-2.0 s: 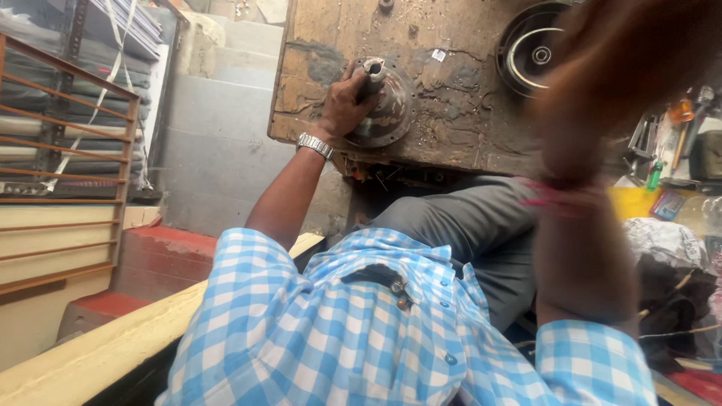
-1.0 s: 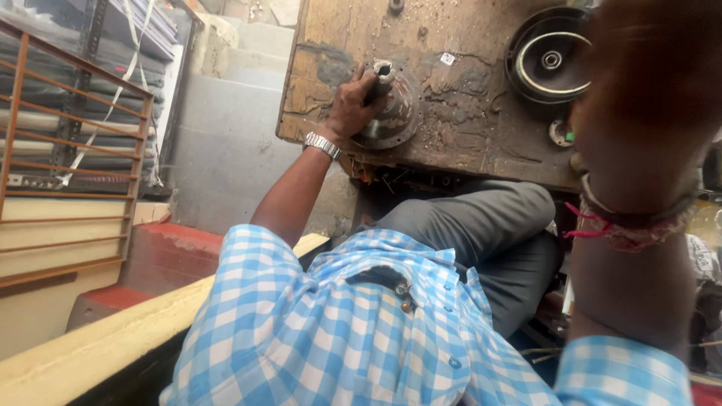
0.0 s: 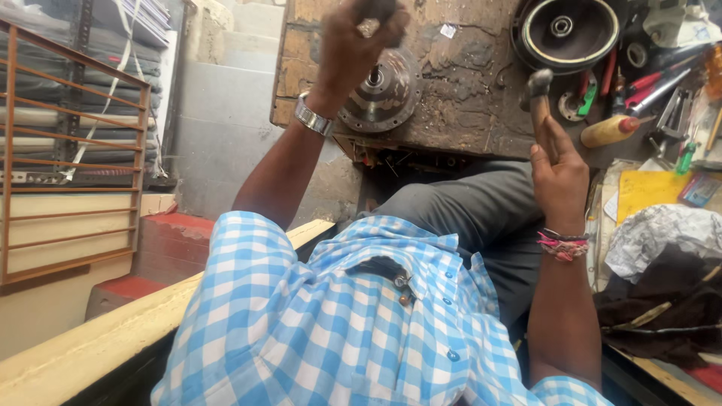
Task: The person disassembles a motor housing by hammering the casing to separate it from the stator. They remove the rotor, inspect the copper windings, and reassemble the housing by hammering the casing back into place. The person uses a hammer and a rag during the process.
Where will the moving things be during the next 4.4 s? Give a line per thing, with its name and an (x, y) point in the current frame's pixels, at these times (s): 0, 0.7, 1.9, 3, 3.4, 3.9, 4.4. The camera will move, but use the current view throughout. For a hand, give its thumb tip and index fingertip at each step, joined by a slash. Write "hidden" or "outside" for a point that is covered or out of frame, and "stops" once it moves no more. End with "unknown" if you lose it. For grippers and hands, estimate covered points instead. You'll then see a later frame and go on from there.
wooden-handled ball-peen hammer: (541, 109) (589, 119) stops
short steel pipe: (372, 16) (511, 106) (503, 103) (509, 100) (591, 94) (585, 98) (585, 98)
motor housing half with copper-wound stator: (378, 88) (378, 88) (381, 52) (440, 55) (459, 56) (465, 79) (468, 82)
left hand: (398, 15)/(397, 13) (488, 135)/(481, 119) (361, 81)/(353, 66) unknown
right hand: (536, 148)/(550, 118) (498, 129)/(503, 109) (491, 130)/(495, 112) (499, 128)/(500, 107) (566, 115)/(572, 102) (458, 138)/(517, 58) (497, 85)/(476, 102)

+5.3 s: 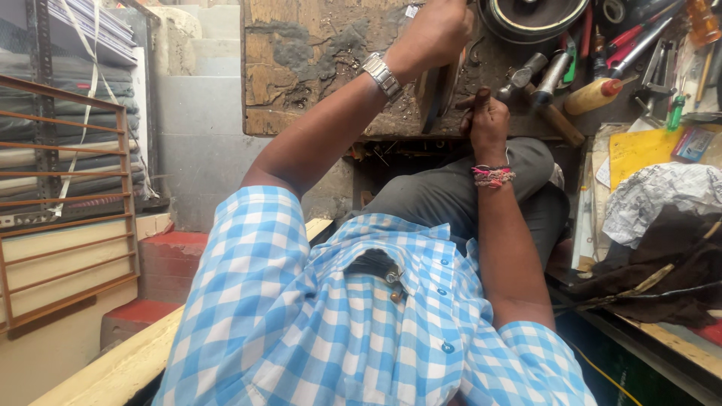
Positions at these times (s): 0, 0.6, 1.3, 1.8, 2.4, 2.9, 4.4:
motor housing half with copper-wound stator: (440, 77) (418, 73) (394, 58) (398, 60) (397, 59) (397, 57) (392, 60)
metal rotor ring: (536, 9) (536, 9) (519, 2) (420, 42) (407, 57) (408, 57) (402, 59)
left hand: (470, 14)/(464, 17) (435, 11)/(425, 12) outside/(397, 2) (375, 49)/(371, 43) (370, 65)/(363, 56) (372, 65)/(361, 53) (373, 53)/(365, 11)
right hand: (484, 89)/(460, 108) (503, 53)/(518, 29) (540, 32)/(530, 18) (427, 108)/(417, 101) (414, 109)/(409, 103) (408, 110)/(416, 97) (367, 108)/(426, 46)

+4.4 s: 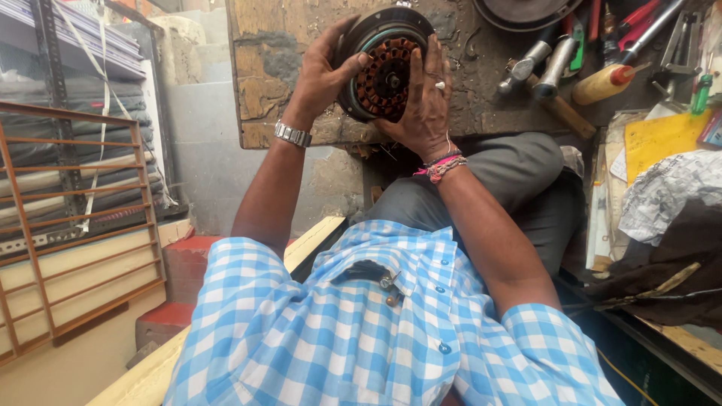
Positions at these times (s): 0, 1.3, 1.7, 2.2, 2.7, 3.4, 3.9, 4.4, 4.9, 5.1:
wooden-handled ball-peen hammer: (549, 100) (549, 100) (549, 100) (549, 100) (530, 83) (492, 128) (513, 126) (535, 112) stops
motor housing half with copper-wound stator: (387, 68) (431, 90) (431, 97) (422, 110) (414, 91) (395, 78) (391, 78) (445, 105) (454, 101) (452, 106)
metal rotor ring: (391, 74) (432, 90) (432, 98) (420, 110) (411, 88) (392, 73) (388, 74) (445, 104) (452, 99) (451, 105)
left hand: (366, 62)/(355, 19) (378, 63)/(391, 61) (379, 73)/(398, 69) (367, 76)/(388, 81) (360, 68)/(379, 70) (339, 59)/(354, 60) (329, 59)/(358, 56) (381, 67)/(405, 80) (386, 65)/(413, 73) (385, 66)/(412, 75)
right hand: (366, 116)/(420, 52) (496, 78)/(475, 68) (491, 79)/(474, 75) (545, 110)/(567, 90) (519, 103)/(542, 84) (480, 164)/(505, 130) (517, 150)/(529, 120) (436, 138)/(452, 100) (426, 131)/(434, 100) (430, 132)/(431, 104)

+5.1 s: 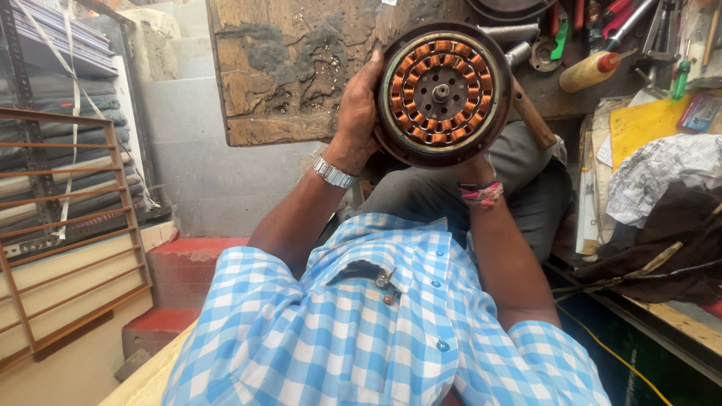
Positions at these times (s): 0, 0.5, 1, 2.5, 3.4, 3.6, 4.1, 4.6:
motor housing half with copper-wound stator: (442, 94) (438, 95) (431, 94) (358, 67) (378, 67) (389, 68) (400, 75) (387, 79)
metal rotor ring: (441, 92) (437, 94) (428, 96) (366, 65) (387, 69) (402, 70) (418, 77) (407, 81)
dark round motor cover: (510, 7) (510, 7) (510, 7) hidden (505, 69) (452, 65) (438, 72) (426, 75)
left hand: (373, 53)/(401, 61) (371, 54)/(397, 61) (363, 57)/(394, 55) (336, 60)/(379, 43) (344, 40)/(386, 42) (357, 46)/(397, 42) (371, 51)/(401, 36) (361, 57)/(384, 38)
right hand: (420, 120)/(420, 92) (419, 117)/(413, 99) (509, 91)/(477, 87) unknown

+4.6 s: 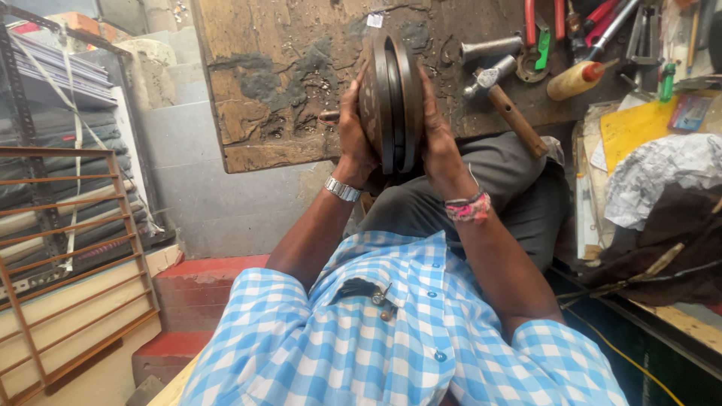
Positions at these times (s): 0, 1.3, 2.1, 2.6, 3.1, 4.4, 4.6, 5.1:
wooden-handled ball-peen hammer: (508, 109) (501, 113) (429, 145) (437, 147) (463, 146) (453, 139) (478, 165) (461, 133)
dark round motor cover: (411, 104) (389, 109) (390, 114) (390, 111) (390, 105) (385, 106) (390, 106) (386, 114)
left hand: (349, 86)/(371, 65) (389, 90)/(435, 77) (392, 96)/(446, 86) (391, 97)/(441, 85) (393, 95)/(436, 82) (393, 92)/(441, 79) (394, 91)/(442, 78) (388, 93)/(442, 85)
right hand: (432, 105)/(422, 69) (483, 157)/(508, 114) (429, 183)/(444, 135) (441, 186)/(468, 141) (461, 193)/(488, 142) (457, 193)/(480, 141) (459, 198)/(479, 156) (459, 183)/(492, 136)

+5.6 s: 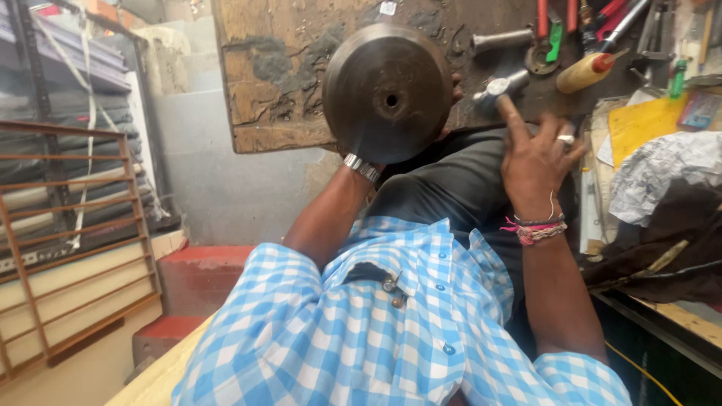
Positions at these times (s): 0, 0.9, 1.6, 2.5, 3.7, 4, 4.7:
motor housing half with copper-wound stator: hidden hidden hidden hidden (416, 87) (410, 85) (390, 84)
dark round motor cover: (388, 94) (408, 102) (416, 103) (405, 100) hidden hidden hidden
left hand: (397, 84)/(444, 71) (386, 100)/(433, 80) (409, 93)/(444, 87) (389, 90)/(419, 79) (416, 67)/(410, 38) (420, 71)/(412, 35) (406, 77)/(390, 37)
right hand: (492, 138)/(504, 105) (387, 177)/(425, 90) (402, 174)/(437, 106) (386, 186)/(420, 113) (436, 132)/(439, 113) (433, 98)/(447, 61) (420, 104)/(429, 68)

